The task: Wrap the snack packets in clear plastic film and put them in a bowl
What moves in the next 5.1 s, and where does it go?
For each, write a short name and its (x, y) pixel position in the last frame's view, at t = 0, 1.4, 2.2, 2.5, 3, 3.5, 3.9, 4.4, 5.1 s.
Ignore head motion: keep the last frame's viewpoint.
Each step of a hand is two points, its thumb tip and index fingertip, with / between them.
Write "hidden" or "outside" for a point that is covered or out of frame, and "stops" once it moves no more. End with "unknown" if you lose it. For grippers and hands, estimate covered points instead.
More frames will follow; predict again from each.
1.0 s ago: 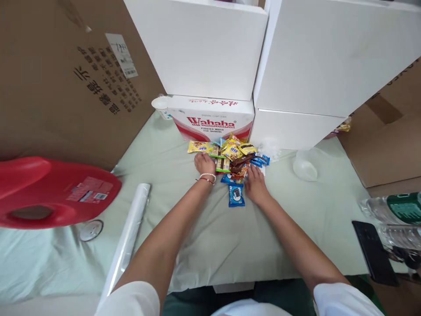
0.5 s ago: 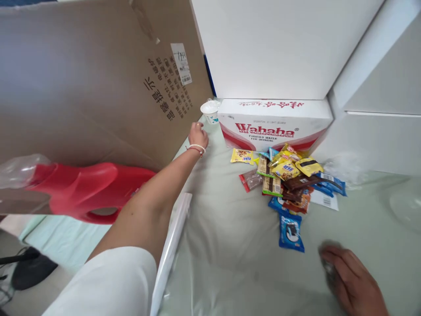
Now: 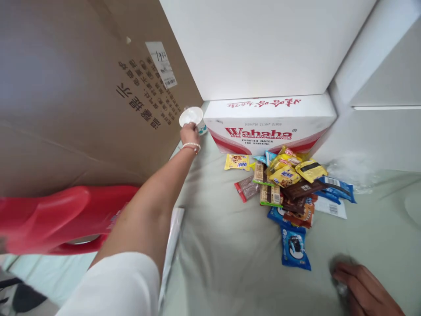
white paper bowl: (192, 120) (280, 315) outside outside outside hidden hidden hidden hidden
crumpled clear plastic wad: (349, 174) (392, 161) (341, 298) outside (350, 174) (375, 191) stops
left hand: (196, 127)/(200, 127) outside outside outside outside outside (244, 314)/(246, 302) outside outside
right hand: (344, 290)/(330, 274) (402, 174)/(396, 156) outside outside (378, 188)/(373, 175) unknown

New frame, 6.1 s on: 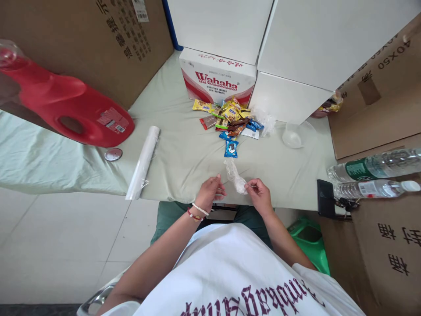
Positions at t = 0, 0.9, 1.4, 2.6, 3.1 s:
clear plastic film sheet: (236, 177) (238, 184) (244, 186) (227, 182) (233, 181)
left hand: (223, 174)/(221, 182) (223, 180)/(217, 183) (229, 181)/(222, 181) (202, 169)/(196, 173) (217, 176)/(218, 165)
right hand: (246, 185)/(247, 186) (265, 183)/(257, 190) (244, 177)/(241, 182) unknown

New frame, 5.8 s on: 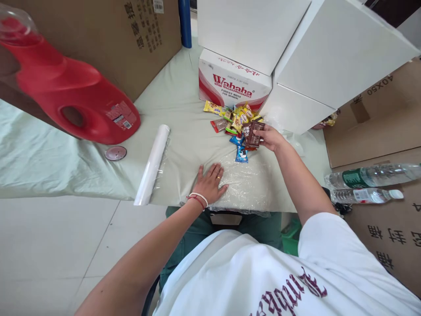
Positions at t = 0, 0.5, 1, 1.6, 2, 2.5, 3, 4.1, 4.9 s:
clear plastic film sheet: (243, 188) (243, 188) (243, 188) (243, 188) (243, 188) (241, 186) (241, 175) (245, 183) (240, 180)
dark brown snack packets: (253, 133) (240, 181) (237, 180) (252, 171) (238, 180) (240, 180) (240, 180) (238, 179) (241, 178)
left hand: (227, 185)/(225, 168) (227, 184)/(225, 167) (227, 184)/(225, 167) (228, 184)/(224, 166) (226, 182)/(223, 166) (207, 199)/(222, 187) (203, 167)/(202, 163) (225, 158)/(221, 160) (208, 174)/(207, 171)
right hand: (251, 133)/(250, 128) (241, 192)/(238, 191) (238, 180)/(233, 171) (250, 181)/(249, 168) (238, 189)/(237, 173) (257, 206)/(249, 204) (260, 168)/(258, 166) (241, 192)/(229, 186) (237, 193)/(230, 183)

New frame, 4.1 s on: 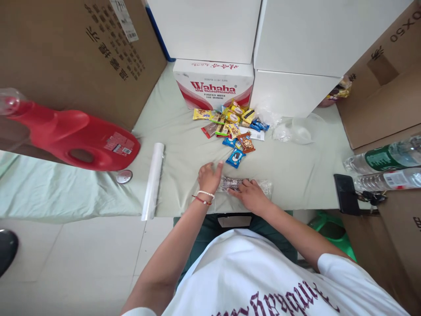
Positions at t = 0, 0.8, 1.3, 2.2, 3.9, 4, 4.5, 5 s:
clear plastic film sheet: (240, 186) (233, 184) (241, 183) (224, 180) hidden hidden (295, 133) (295, 133)
clear plastic film sheet: (282, 133) (282, 133) (282, 133) (282, 133) hidden (273, 135) (247, 188) (251, 190)
dark brown snack packets: (232, 183) (233, 182) (237, 182) (224, 180) hidden hidden (295, 133) (295, 133)
left hand: (217, 163)/(216, 166) (203, 182)/(204, 179) (236, 188)/(237, 184) (226, 205)/(232, 199) (210, 193)/(212, 190) (210, 193)/(211, 191) (249, 193)/(243, 188) (244, 192)/(240, 187)
right hand: (239, 195)/(228, 190) (236, 196)/(228, 187) (240, 197)/(234, 194) (219, 182)/(225, 176) unknown

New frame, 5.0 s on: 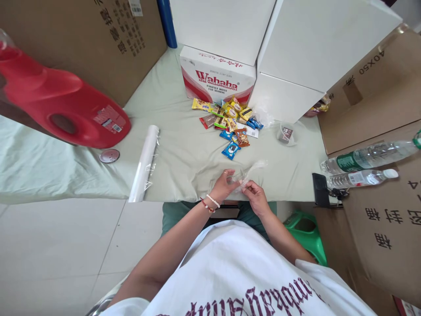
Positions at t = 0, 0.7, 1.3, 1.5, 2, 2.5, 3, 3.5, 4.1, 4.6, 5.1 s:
clear plastic film sheet: (245, 178) (232, 182) (229, 176) (224, 176) (226, 177) (224, 169) (224, 173) (225, 172) (223, 177) stops
left hand: (238, 180)/(234, 177) (215, 171)/(218, 177) (220, 172)/(220, 176) (204, 168)/(205, 172) (205, 162)/(206, 165) (200, 173)/(202, 157) (212, 195)/(217, 195) (234, 182)/(234, 179) (215, 180)/(210, 164) (211, 182)/(208, 164) (210, 182)/(208, 164)
right hand: (242, 188)/(244, 189) (239, 181)/(241, 179) (240, 182)/(239, 176) (241, 183)/(241, 182) (247, 177)/(247, 179) (246, 178)/(243, 177) (246, 178)/(243, 179) (246, 181)/(242, 180) (230, 182)/(225, 173) (256, 145)/(253, 145) (214, 128)/(217, 120)

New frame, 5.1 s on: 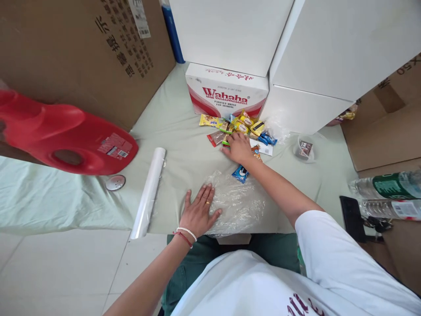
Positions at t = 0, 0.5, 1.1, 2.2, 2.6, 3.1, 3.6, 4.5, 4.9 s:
green-edged wafer packets: (227, 140) (228, 138) (231, 125) (237, 194) (232, 199) (269, 244) (225, 193) (243, 190) (226, 202)
left hand: (219, 208)/(217, 187) (220, 208)/(217, 187) (220, 208)/(216, 187) (222, 209)/(209, 185) (219, 205)/(210, 185) (222, 208)/(210, 185) (222, 207)/(208, 184) (211, 207)/(206, 189) (215, 213)/(205, 188)
right hand: (223, 146)/(226, 136) (228, 124)/(230, 125) (231, 129)/(233, 122) (242, 197)/(242, 182) (236, 207)/(233, 191) (276, 250)/(263, 233) (227, 200)/(227, 184) (245, 197)/(242, 180) (230, 207)/(225, 190)

